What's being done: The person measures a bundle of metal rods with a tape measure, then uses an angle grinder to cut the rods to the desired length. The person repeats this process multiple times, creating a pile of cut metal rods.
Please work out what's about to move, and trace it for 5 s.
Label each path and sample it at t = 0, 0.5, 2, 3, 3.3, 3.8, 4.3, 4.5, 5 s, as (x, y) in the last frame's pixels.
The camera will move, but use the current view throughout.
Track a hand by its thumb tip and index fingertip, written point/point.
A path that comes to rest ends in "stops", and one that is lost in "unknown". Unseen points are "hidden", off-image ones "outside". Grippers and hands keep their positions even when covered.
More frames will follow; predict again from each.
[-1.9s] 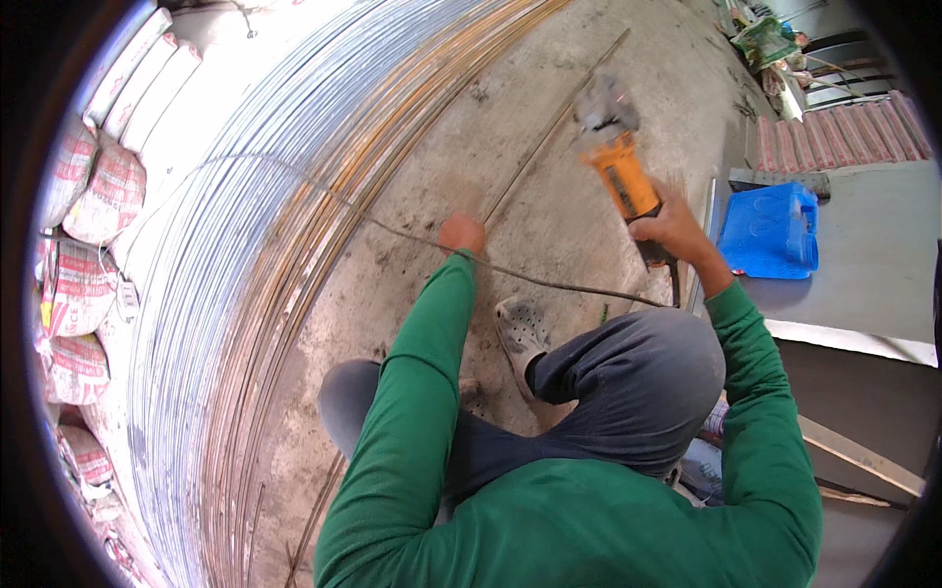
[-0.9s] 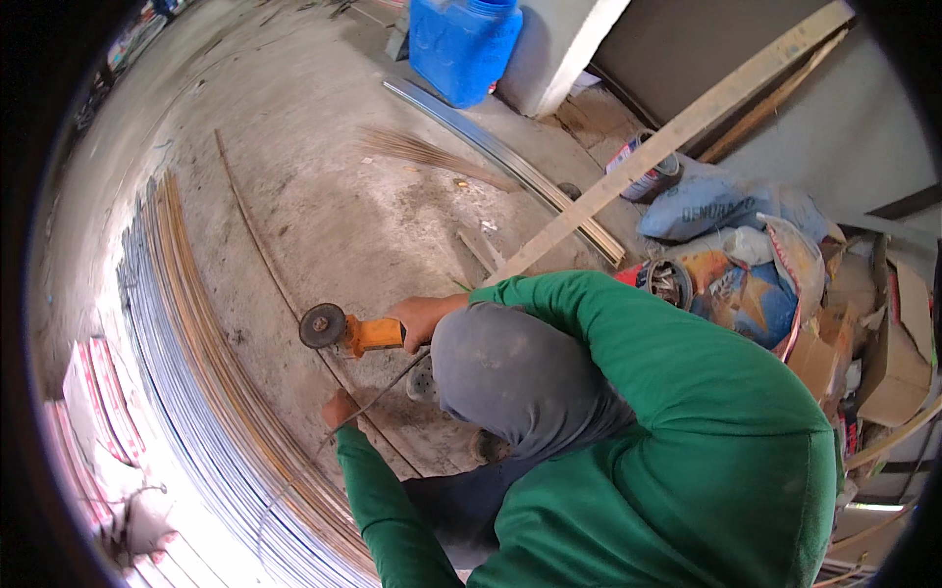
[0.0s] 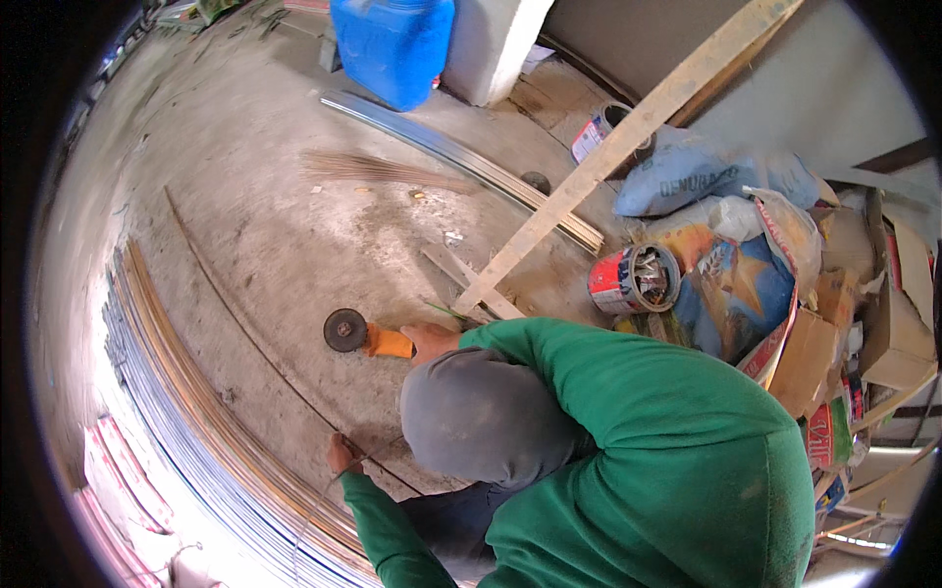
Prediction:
orange and black angle grinder: (384, 341) (405, 328) (347, 443) stops
long rusty steel rod: (315, 412) (310, 416) (309, 443) (304, 522) (309, 545) (313, 554) (336, 515) (332, 520) (334, 506)
brown stick broom: (389, 172) (389, 172) (366, 182) (269, 449) (330, 436) (349, 447) (388, 433) (389, 442) (390, 449)
left hand: (334, 432)/(343, 440) (323, 443)/(332, 448) (333, 453)/(340, 455) (316, 461)/(326, 470) (304, 462)/(318, 473) (304, 470)/(315, 475) (344, 444)/(353, 450) (342, 446)/(352, 456) (348, 439)/(356, 451)
right hand: (414, 362)/(405, 334) (422, 355)/(419, 325) (413, 209)/(394, 186) (214, 431)/(204, 421) (285, 431)/(284, 418) (323, 450)/(314, 443) (367, 437)/(356, 435) (379, 447)/(367, 444) (381, 448)/(366, 440)

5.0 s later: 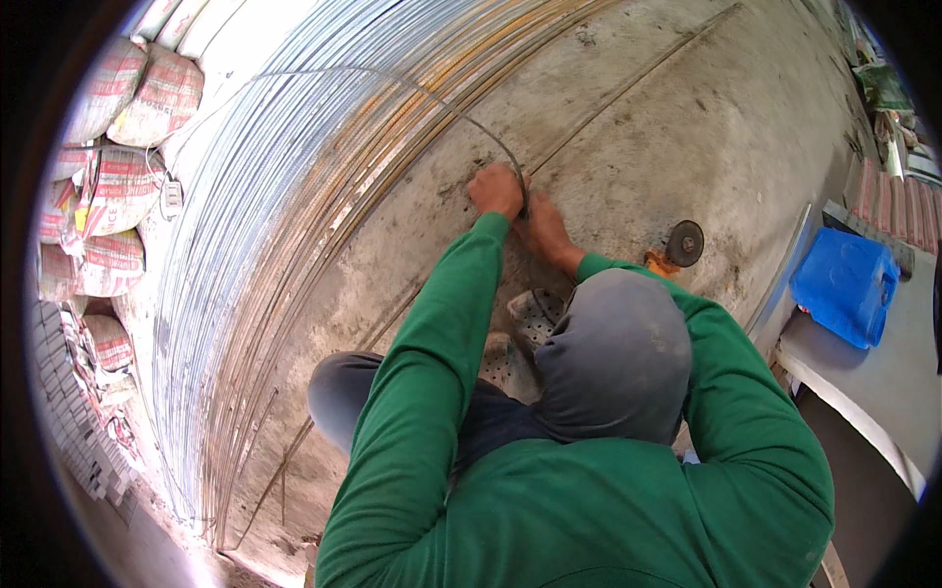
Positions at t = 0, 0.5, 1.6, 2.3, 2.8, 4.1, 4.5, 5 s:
orange and black angle grinder: (665, 259) (665, 259) (665, 259) (675, 271) (675, 269) (767, 371) (834, 352) (792, 277)
long rusty steel rod: (527, 178) (508, 190) (496, 208) stops
brown stick broom: (551, 250) (542, 251) (534, 233) (572, 267) (572, 267) (574, 252) (567, 247) (564, 244)
left hand: (527, 177)/(503, 180) (496, 171)/(489, 172) (438, 247)/(435, 248) (120, 517)/(117, 421) (192, 371)/(223, 314) (585, 259)/(582, 234) (564, 267)/(564, 242) (538, 281)/(531, 268)
right hand: (513, 218)/(522, 199) (515, 226)/(522, 197) (527, 230)/(537, 222) (639, 260)/(684, 252) (645, 272)/(659, 270) (731, 344)/(737, 345) (802, 318)/(824, 325) (753, 272)/(780, 271)

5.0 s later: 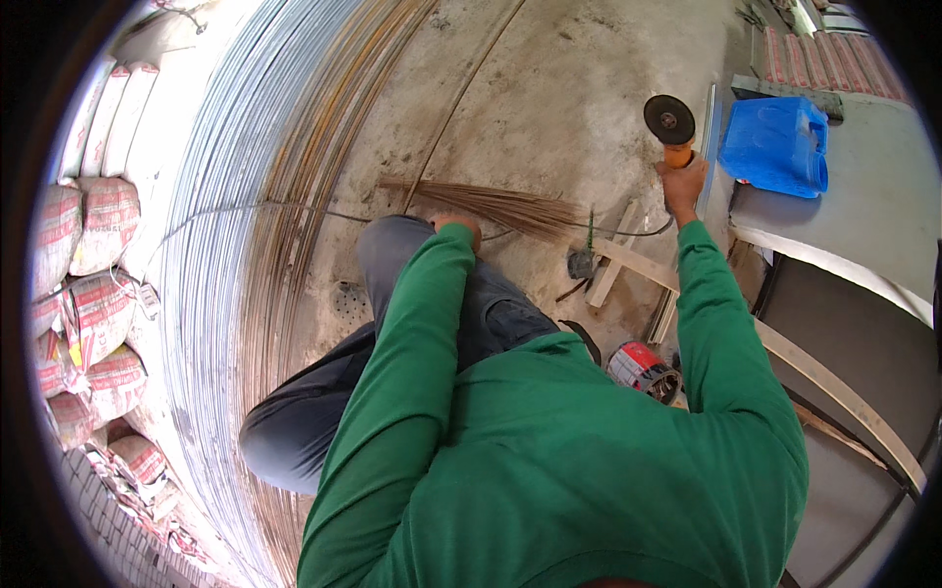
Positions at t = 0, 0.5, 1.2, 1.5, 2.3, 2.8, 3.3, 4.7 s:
orange and black angle grinder: (677, 150) (772, 175) (668, 211) (641, 190) (516, 80) (499, 76) (523, 77) (500, 106)
brown stick broom: (486, 203) (486, 203) (489, 205) (483, 208) (456, 218) stops
left hand: (472, 242)/(465, 234) (540, 254)/(541, 244) (502, 220)/(506, 199) (493, 228)/(493, 214) (553, 181)/(509, 134) (533, 176)/(484, 154) (547, 185)/(499, 139) (528, 248)/(494, 189)
right hand: (663, 162)/(689, 152) (750, 188)/(765, 177) (664, 224)/(650, 211) (643, 203)/(630, 189) (517, 94)/(503, 88) (498, 93)/(476, 93) (517, 78)/(505, 79) (493, 114)/(491, 112)

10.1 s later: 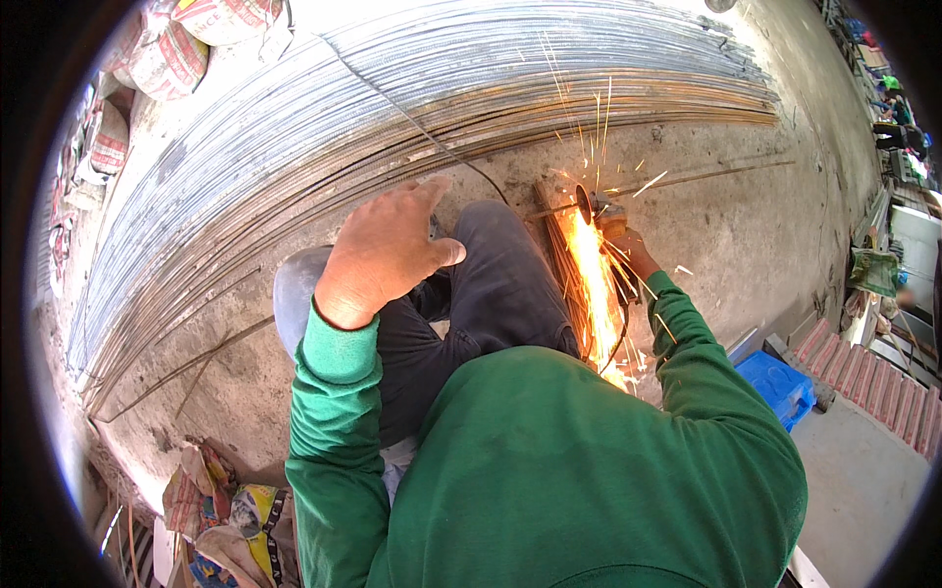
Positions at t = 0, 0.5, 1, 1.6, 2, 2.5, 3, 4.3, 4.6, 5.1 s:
left hand: (450, 248)/(437, 181) (450, 249)/(436, 181) (446, 254)/(434, 183) (452, 249)/(438, 182) (455, 249)/(440, 181) (452, 252)/(441, 182) (451, 253)/(439, 185) (467, 255)/(449, 215) (453, 264)/(444, 199) (458, 255)/(448, 188)

